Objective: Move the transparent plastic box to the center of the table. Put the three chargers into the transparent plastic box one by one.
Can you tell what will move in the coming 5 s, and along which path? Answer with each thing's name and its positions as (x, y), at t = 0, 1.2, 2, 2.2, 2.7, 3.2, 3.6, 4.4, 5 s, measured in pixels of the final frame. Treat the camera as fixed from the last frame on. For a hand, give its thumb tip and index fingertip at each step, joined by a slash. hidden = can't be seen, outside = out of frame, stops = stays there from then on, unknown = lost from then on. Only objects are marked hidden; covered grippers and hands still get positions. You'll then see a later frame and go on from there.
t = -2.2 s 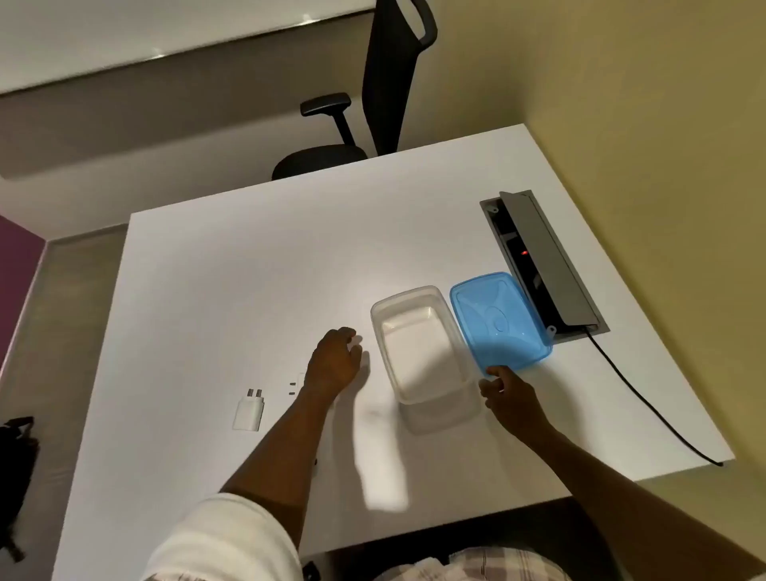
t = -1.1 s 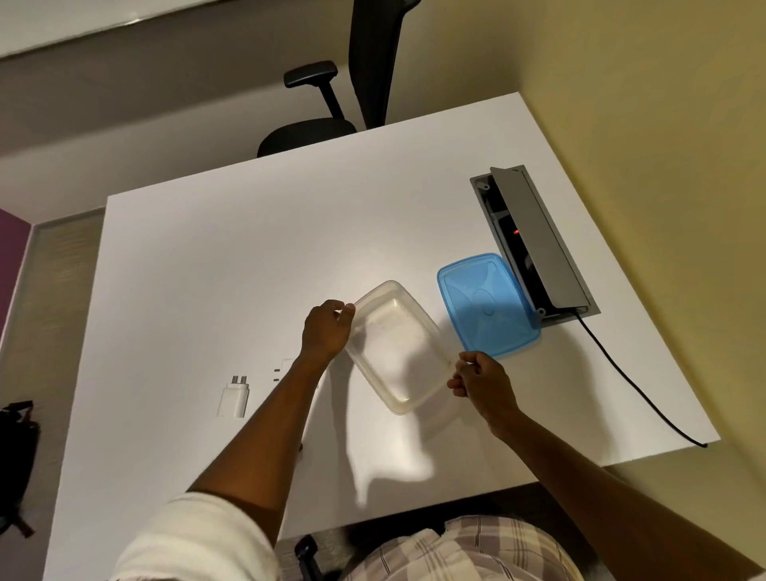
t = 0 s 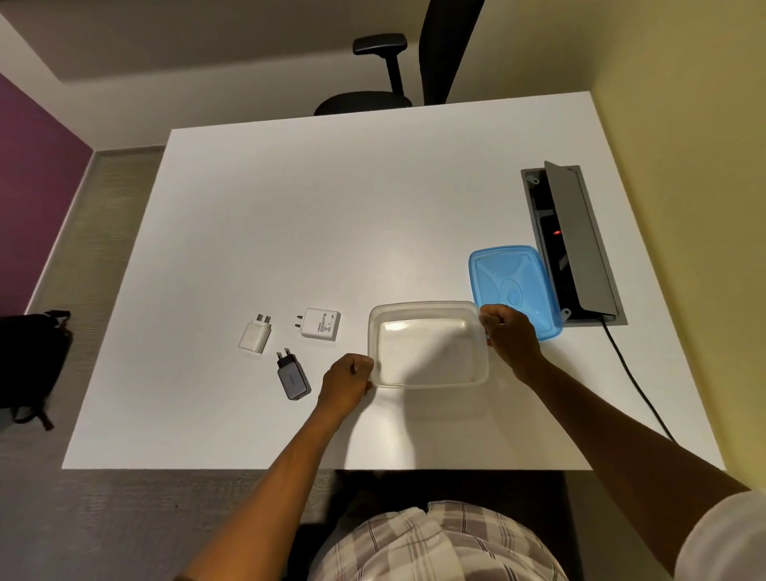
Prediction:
transparent plastic box: (427, 345) (410, 338) stops
black and gray charger: (292, 376) (292, 376) (300, 380) (313, 378) (392, 345) (391, 344) (390, 348) (378, 344) (378, 344)
large square white charger: (318, 323) (318, 323) (318, 323) (318, 323) (318, 323) (318, 323) (318, 323) (307, 335) (307, 358)
left hand: (366, 362)/(372, 366) (265, 404)/(240, 378) (270, 406)/(242, 382) stops
right hand: (485, 314)/(484, 328) (290, 398)/(294, 356) (297, 396)/(294, 362) (301, 401)/(307, 357) (376, 363)/(392, 326) (382, 367)/(393, 334) (384, 359)/(394, 335) (332, 344)/(303, 316) (318, 367)/(305, 334)

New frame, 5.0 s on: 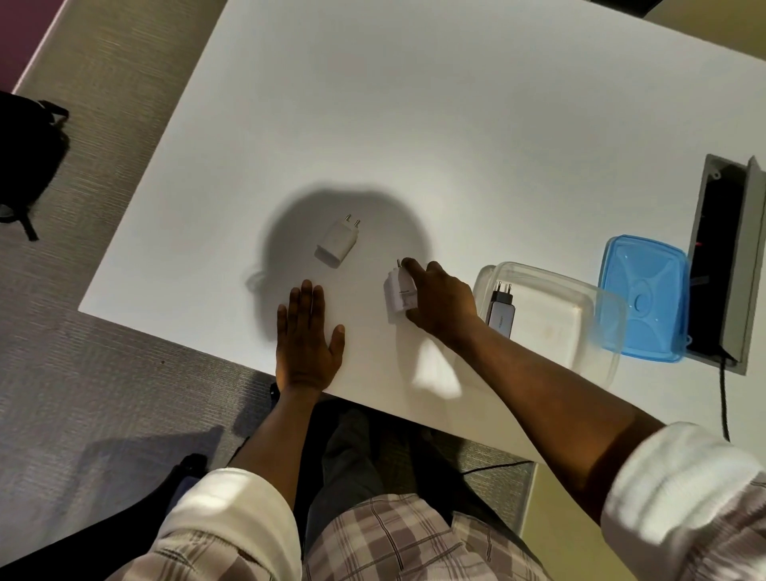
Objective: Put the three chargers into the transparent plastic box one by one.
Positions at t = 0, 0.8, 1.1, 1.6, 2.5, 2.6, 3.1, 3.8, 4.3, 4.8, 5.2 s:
large square white charger: (402, 290) (540, 325) (530, 320) stops
small white charger: (337, 241) (337, 241) (337, 241) (337, 241) (337, 241) (335, 242) (352, 247) (556, 315) (561, 333) stops
right hand: (414, 306)/(408, 261) (532, 353)/(553, 305) (525, 344)/(542, 300) (526, 348)/(546, 304) (337, 256)/(358, 216) (326, 261)/(349, 218) (358, 266)/(364, 223) (550, 345)/(567, 301) (585, 350)/(586, 323) (576, 358)/(575, 321) (582, 354)/(578, 319)

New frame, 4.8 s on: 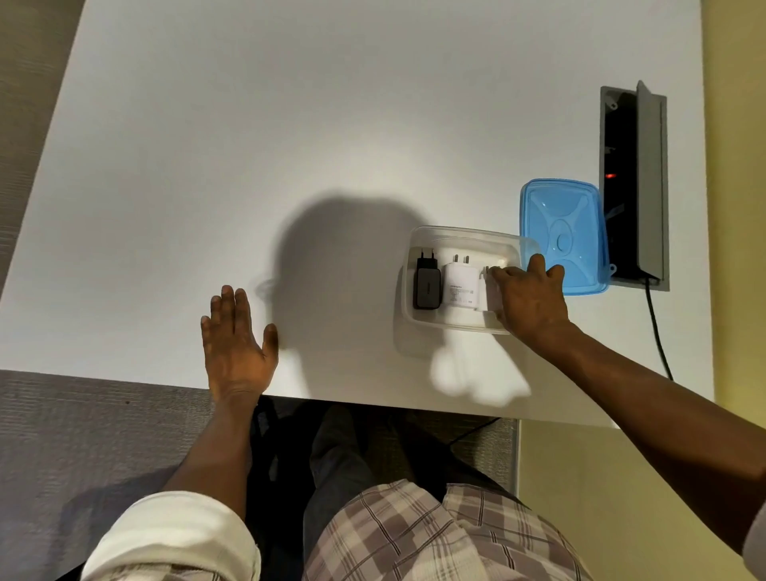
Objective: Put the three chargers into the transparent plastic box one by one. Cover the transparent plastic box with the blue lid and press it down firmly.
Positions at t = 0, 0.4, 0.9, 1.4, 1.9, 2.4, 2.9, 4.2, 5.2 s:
blue plastic lid: (564, 236) (564, 236) (564, 236) (564, 236) (568, 246) (554, 249) (584, 181) (469, 281) (469, 282)
left hand: (265, 327)/(234, 294) (267, 327)/(236, 296) (333, 310)/(299, 271) (491, 260)/(469, 204) (585, 219)/(562, 180) (578, 200)/(545, 189) (594, 95)/(549, 112) (445, 276)/(427, 229) (468, 294)/(433, 233)
right hand: (505, 308)/(499, 272) (509, 303)/(500, 269) (531, 301)/(539, 274) (594, 286)/(606, 261) (596, 297)/(614, 288) (599, 282)/(597, 287) (636, 219)/(652, 213) (531, 323)/(544, 304) (531, 305)/(544, 286)

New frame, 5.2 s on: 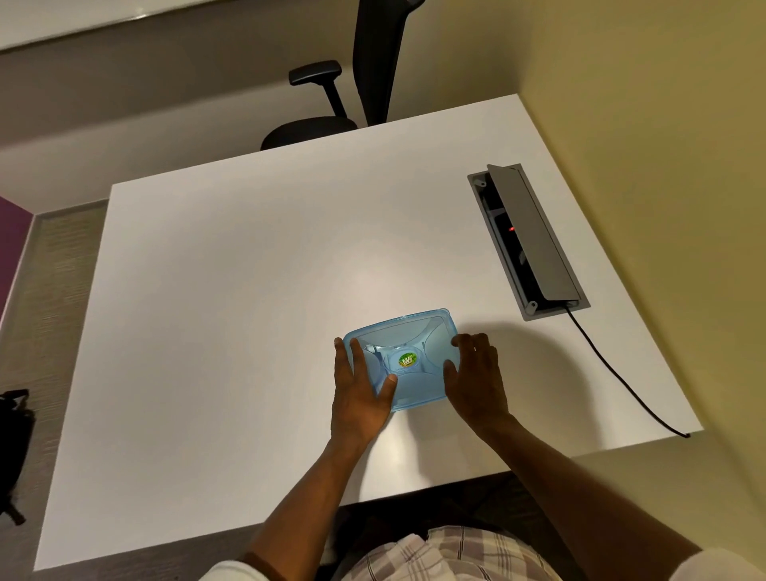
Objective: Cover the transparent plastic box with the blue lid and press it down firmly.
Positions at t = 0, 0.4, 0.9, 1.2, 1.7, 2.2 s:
left hand: (394, 375)/(351, 336) (400, 377)/(356, 338) (397, 374)/(356, 340) (398, 375)/(356, 340) (399, 373)/(365, 335) (396, 376)/(367, 332)
right hand: (451, 366)/(456, 347) (431, 344)/(448, 312) (429, 344)/(450, 309) (432, 347)/(452, 313) (423, 354)/(431, 318) (424, 355)/(431, 318)

